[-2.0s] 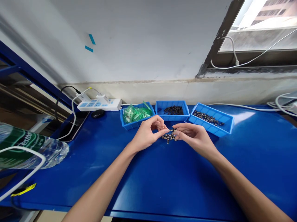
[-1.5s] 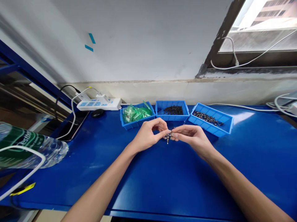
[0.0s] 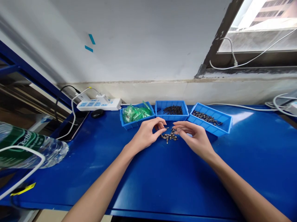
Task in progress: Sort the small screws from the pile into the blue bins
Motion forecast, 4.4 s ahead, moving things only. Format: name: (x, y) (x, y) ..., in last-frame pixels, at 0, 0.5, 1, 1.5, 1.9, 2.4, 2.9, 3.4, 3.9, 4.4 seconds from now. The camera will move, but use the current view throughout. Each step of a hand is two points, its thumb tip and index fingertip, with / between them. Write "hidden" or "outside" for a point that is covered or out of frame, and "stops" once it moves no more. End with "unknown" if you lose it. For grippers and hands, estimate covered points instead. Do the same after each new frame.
small metal screw: (167, 128) (170, 131) (177, 124) hidden hidden hidden hidden hidden hidden hidden
small metal screw: hidden hidden hidden hidden hidden hidden (164, 134) (166, 130) (170, 132) hidden
left hand: (166, 129)/(166, 127) (170, 131)/(164, 130) (161, 136)/(164, 137) (158, 133)/(161, 135) (166, 130)/(167, 126) (169, 131)/(169, 128) (162, 135)/(166, 135) (164, 131)/(165, 130) (170, 134)/(166, 129) (164, 137)/(167, 137)
right hand: (177, 130)/(172, 125) (171, 134)/(170, 132) (177, 126)/(178, 125) (202, 111)/(205, 108) (180, 125)/(178, 124) (173, 133)/(172, 131) (201, 113)/(206, 107) (183, 123)/(182, 116) (171, 136)/(170, 134) (190, 121)/(187, 116)

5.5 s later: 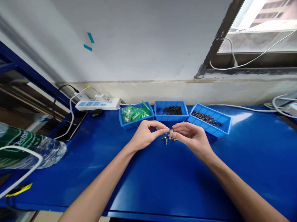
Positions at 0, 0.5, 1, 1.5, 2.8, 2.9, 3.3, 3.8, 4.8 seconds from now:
small metal screw: (170, 130) (181, 122) hidden hidden hidden hidden hidden hidden hidden
left hand: (169, 131)/(169, 132) (165, 137)/(168, 136) (162, 135)/(167, 135) (172, 135)/(167, 132) (162, 135)/(167, 137) (162, 134)/(167, 134) (170, 131)/(168, 130) (177, 132)/(170, 137) (159, 140)/(164, 142)
right hand: (171, 134)/(172, 129) (180, 123)/(182, 122) (193, 115)/(197, 110) (170, 136)/(169, 132) (193, 116)/(195, 112) (192, 116)/(194, 113) (174, 131)/(173, 125) (173, 136)/(171, 133) (185, 120)/(184, 119)

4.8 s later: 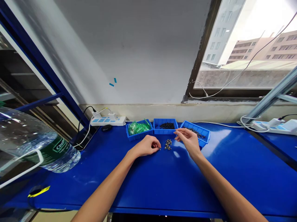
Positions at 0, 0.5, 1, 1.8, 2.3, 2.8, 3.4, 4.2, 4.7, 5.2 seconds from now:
small metal screw: (160, 149) (165, 142) hidden hidden hidden hidden hidden hidden hidden hidden
left hand: (157, 149)/(160, 150) (168, 143)/(159, 139) (164, 142)/(170, 141) (162, 142)/(167, 141) (160, 142)/(161, 143) (165, 140)/(163, 133) (161, 145)/(172, 144) (166, 140)/(162, 137) (163, 146)/(167, 147) (156, 145)/(160, 146)
right hand: (174, 131)/(174, 131) (165, 144)/(163, 143) (186, 126)/(184, 124) (171, 140)/(170, 140) (188, 128)/(187, 123) (167, 141)/(165, 138) (188, 125)/(187, 123) (168, 141)/(166, 138) (181, 128)/(182, 126) (176, 131)/(176, 129)

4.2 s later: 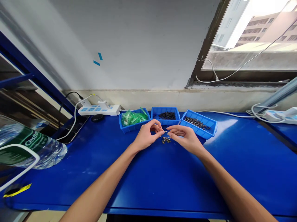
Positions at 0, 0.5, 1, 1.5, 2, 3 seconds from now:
left hand: (165, 132)/(161, 129) (162, 138)/(166, 139) (154, 137)/(158, 139) (167, 134)/(160, 129) (161, 139)/(165, 140) (166, 134)/(157, 128)
right hand: (168, 133)/(166, 130) (184, 119)/(185, 116) (178, 122)/(178, 120) (165, 136)/(164, 135) (186, 119)/(186, 113) (166, 136)/(166, 133)

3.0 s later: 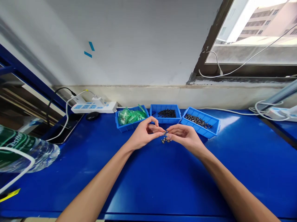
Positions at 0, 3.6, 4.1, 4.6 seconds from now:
left hand: (166, 134)/(157, 127) (161, 149)/(162, 142) (163, 138)/(166, 137) (159, 142)/(161, 143)

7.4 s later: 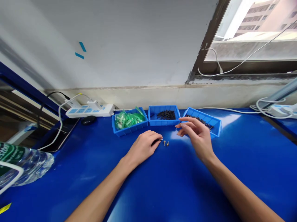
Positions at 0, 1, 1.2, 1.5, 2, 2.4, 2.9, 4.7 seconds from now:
small metal screw: (165, 142) (163, 138) (162, 138) (161, 136) (167, 133) hidden hidden hidden
small metal screw: (168, 144) (168, 144) (168, 144) (168, 144) (168, 144) (163, 142) (161, 139) hidden
left hand: (160, 140)/(164, 140) (164, 147)/(172, 147) (160, 143)/(165, 144) (160, 137)/(161, 132) (163, 139)/(163, 137) (162, 143)/(164, 140) (167, 136)/(158, 134) (162, 143)/(161, 147)
right hand: (180, 124)/(178, 121) (192, 119)/(191, 114) (183, 124)/(180, 122) (173, 133)/(170, 131) (170, 134)/(169, 132) (187, 122)/(185, 117) (163, 141)/(163, 139) unknown

